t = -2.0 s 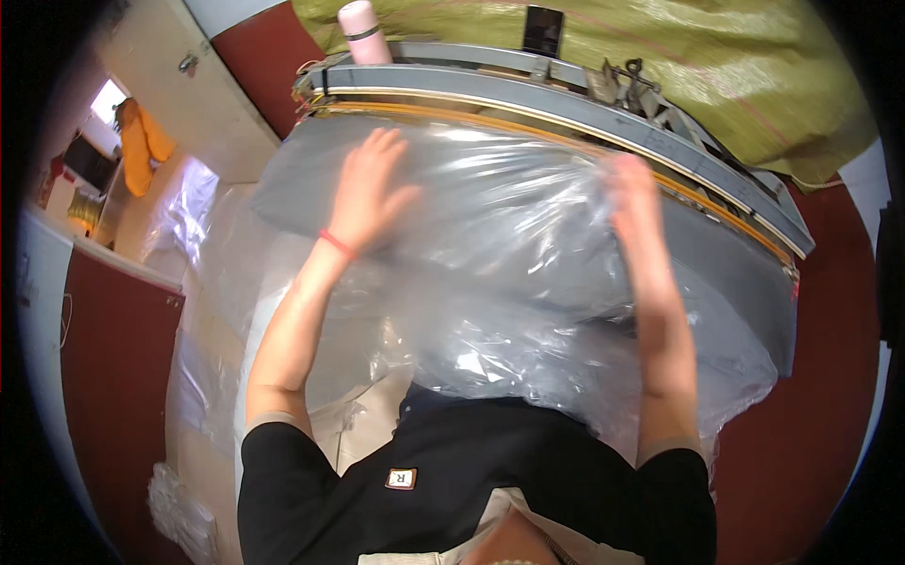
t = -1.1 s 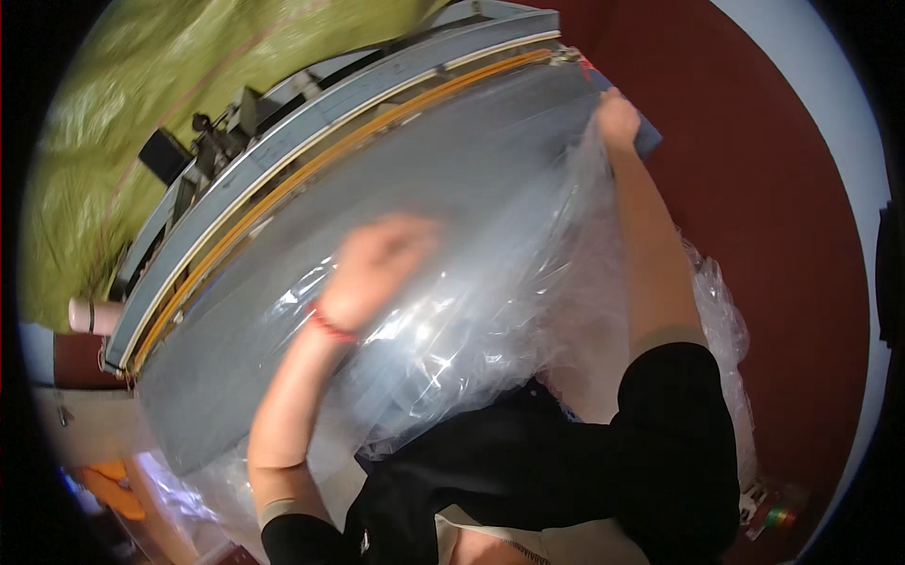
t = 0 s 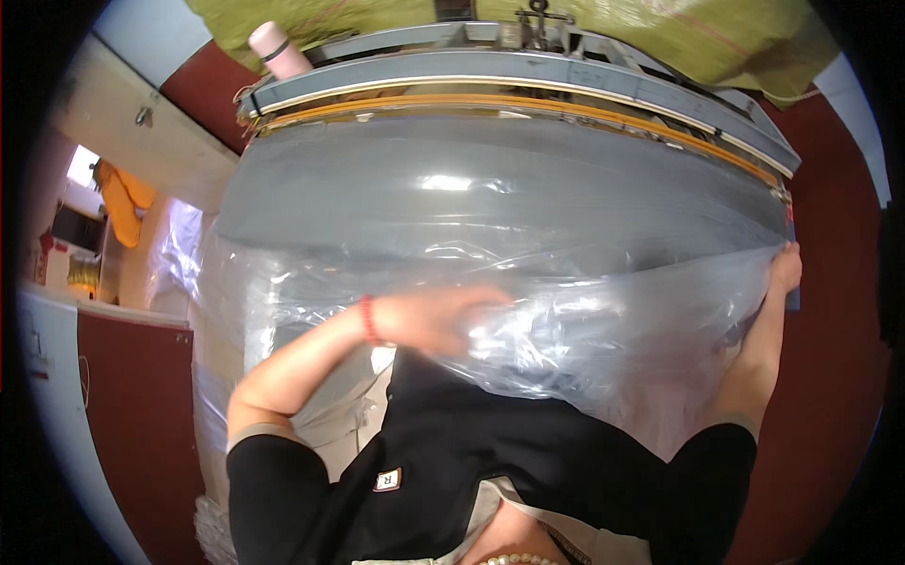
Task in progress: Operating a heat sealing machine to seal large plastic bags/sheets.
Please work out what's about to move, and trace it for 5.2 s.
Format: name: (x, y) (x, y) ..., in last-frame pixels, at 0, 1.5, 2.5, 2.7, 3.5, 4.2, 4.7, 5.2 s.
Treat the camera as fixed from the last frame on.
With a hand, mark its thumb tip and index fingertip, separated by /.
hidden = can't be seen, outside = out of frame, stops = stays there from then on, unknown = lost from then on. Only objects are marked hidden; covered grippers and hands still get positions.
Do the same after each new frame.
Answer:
large clear plastic sheet: (502, 282) (479, 257) (541, 222) (523, 223) (456, 247) (501, 261) (514, 236) (523, 224)
left hand: (464, 350)/(503, 309) (360, 149)/(357, 138) (298, 113)/(304, 118) (291, 117)/(299, 116) (309, 200)/(298, 179) (370, 155)/(357, 137) (341, 111)/(340, 116) (317, 110)/(315, 112)
right hand: (789, 242)/(791, 248) (823, 278)/(818, 273) (771, 179)/(768, 183) (773, 178)/(769, 179) (692, 181)/(694, 187) (754, 247)/(756, 250) (761, 211)/(759, 212) (738, 163)/(742, 172)

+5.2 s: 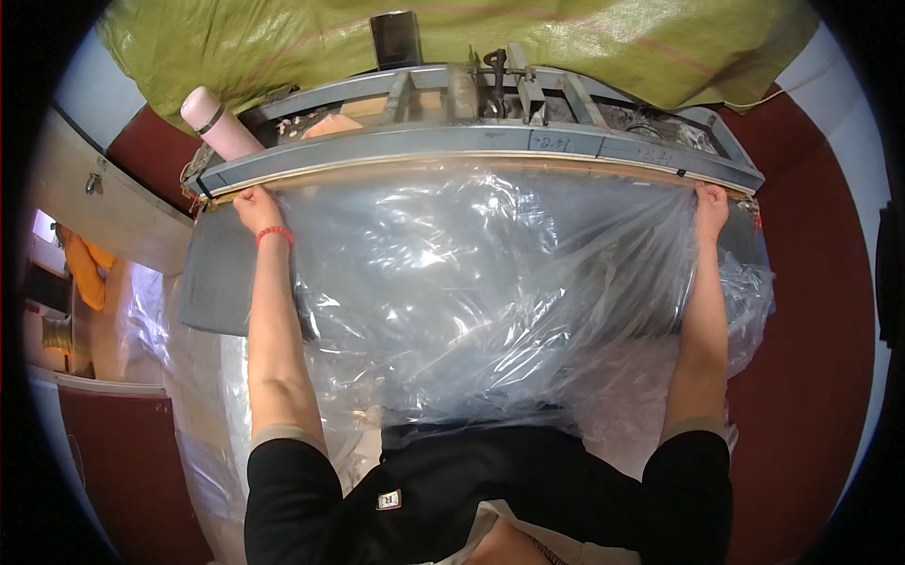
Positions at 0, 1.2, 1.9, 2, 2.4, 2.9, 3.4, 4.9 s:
large clear plastic sheet: (488, 290) (448, 382) (378, 347) (374, 345) (412, 289) (422, 303) (353, 328) (229, 418)
left hand: (257, 184)/(255, 186) (405, 306)/(395, 276) (156, 326)/(149, 322) (141, 313)/(130, 313) (226, 243)/(198, 229) (156, 281)/(153, 272) (233, 390)/(233, 387) unknown
right hand: (699, 181)/(702, 189) (451, 254)/(442, 228) (748, 218)/(744, 213) (753, 225)/(750, 220) (757, 255)/(759, 260) (770, 231)/(776, 242) (728, 181)/(733, 182) (293, 7)/(291, 5)

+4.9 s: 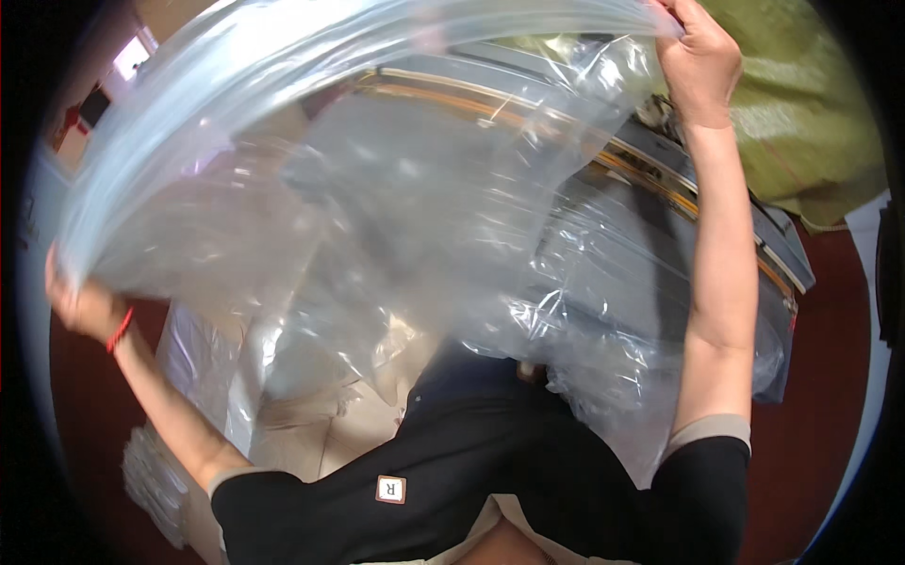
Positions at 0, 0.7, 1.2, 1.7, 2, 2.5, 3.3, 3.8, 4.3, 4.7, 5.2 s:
large clear plastic sheet: (438, 219) (613, 285) (668, 316) (646, 321) (660, 342) (642, 331) (572, 307) (602, 282) (600, 264) (590, 270) (548, 262)
left hand: (83, 253)/(73, 243) (566, 197)/(577, 135) (690, 216)/(688, 213) (637, 233)/(633, 229) (578, 221)/(573, 221) (484, 185)/(471, 178) (495, 164)/(495, 152) (422, 98)/(422, 108) (414, 94)/(411, 101) (412, 97)/(410, 98) (378, 123)/(367, 115)
right hand: (658, 16)/(657, 14) (694, 261)/(696, 240) (724, 319)/(746, 293) (729, 270)/(720, 274) (765, 343)/(764, 352) (771, 344)/(774, 351) (805, 382)/(806, 377) (779, 288)/(777, 290) (772, 275)/(772, 282) (778, 276)/(779, 282) (634, 213)/(637, 218)

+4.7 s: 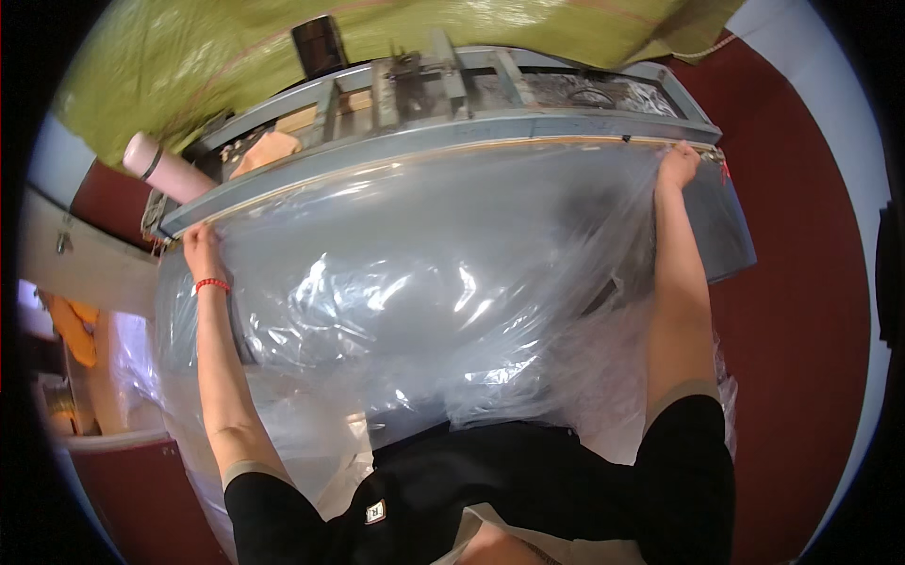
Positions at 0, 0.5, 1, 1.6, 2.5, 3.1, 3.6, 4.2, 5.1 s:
large clear plastic sheet: (438, 290) (379, 324) (432, 337) (425, 327) (447, 289) (482, 314) (460, 363) (377, 375) (386, 376)
left hand: (202, 224)/(203, 226) (181, 290)/(171, 289) (300, 356)/(275, 323) (228, 267)/(225, 268) (190, 231)/(189, 233) (214, 379)/(206, 373) (203, 364)/(213, 364) (325, 232)/(309, 207) (309, 417)/(312, 399)
right hand: (682, 143)/(686, 148) (439, 212)/(449, 212) (692, 210)/(698, 215) (700, 203)/(703, 210) (675, 149)/(677, 152) (728, 239)/(738, 250) (629, 116)/(631, 104) (389, 213)/(398, 194) (498, 145)/(490, 142)

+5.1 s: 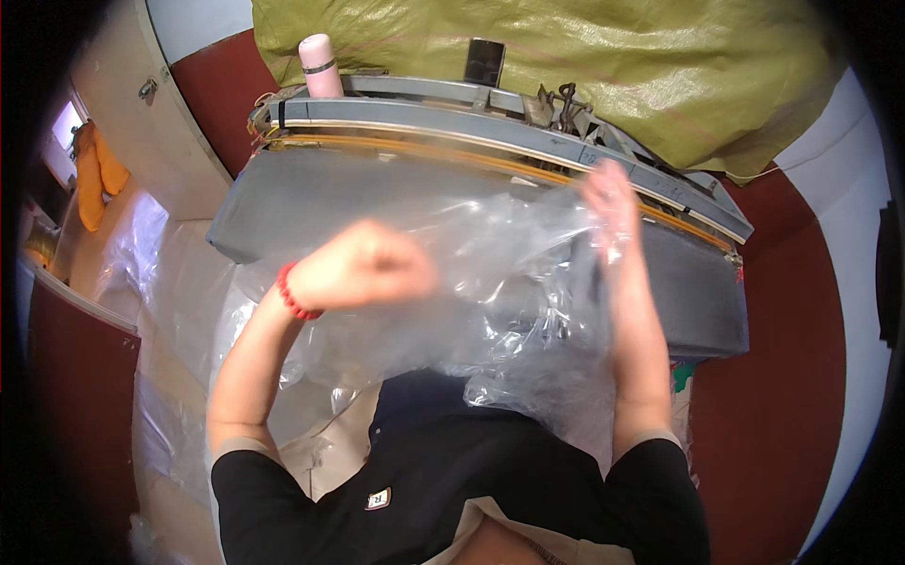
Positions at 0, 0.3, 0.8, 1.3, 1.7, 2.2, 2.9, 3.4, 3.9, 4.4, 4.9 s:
large clear plastic sheet: (488, 297) (527, 366) (479, 293) (511, 300) (544, 347) (576, 335) (477, 332) (458, 306) (477, 314) (460, 325) (458, 335)
left hand: (427, 291)/(429, 283) (334, 398)/(336, 398) (152, 120)/(145, 119) (260, 176)/(250, 172) (621, 303)/(626, 303) (622, 431)/(627, 433) (275, 313)/(293, 297) (130, 147)/(125, 139) (265, 266)/(273, 229) (338, 238)/(328, 227) (330, 316)/(342, 301)
right hand: (610, 173)/(603, 172) (753, 346)/(745, 345) (752, 329)/(754, 334) (739, 301)/(743, 307) (735, 301)/(736, 309) (731, 293)/(732, 300) (736, 297)/(739, 303) stops

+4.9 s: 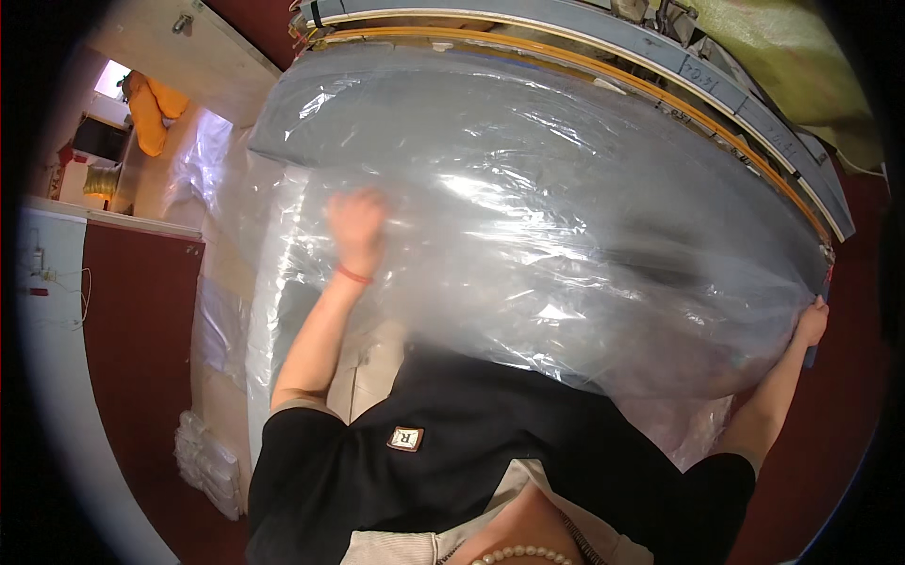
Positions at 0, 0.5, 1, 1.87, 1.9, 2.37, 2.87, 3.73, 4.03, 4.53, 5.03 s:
large clear plastic sheet: (516, 254) (525, 223) (534, 229) (557, 238) (559, 238) (562, 240) (602, 223) (594, 214) (575, 207) (500, 224) (572, 278)
left hand: (371, 221)/(385, 205) (290, 63)/(294, 47) (437, 125)/(432, 92) (485, 74)/(477, 63) (487, 73)/(479, 62) (486, 59)/(478, 56) (384, 40)/(388, 47) (369, 41)/(370, 44) (389, 56)/(391, 53) (355, 115)/(359, 100) (357, 257)/(366, 256)
right hand: (821, 296)/(821, 306) (820, 296)/(818, 307) (820, 298)/(819, 308) (823, 381)/(817, 373) (822, 383)/(816, 375) (827, 374)/(818, 372) (820, 250)/(817, 253) (825, 238)/(820, 236) (837, 274)/(837, 277) (487, 84)/(488, 49) (795, 262)/(794, 265)

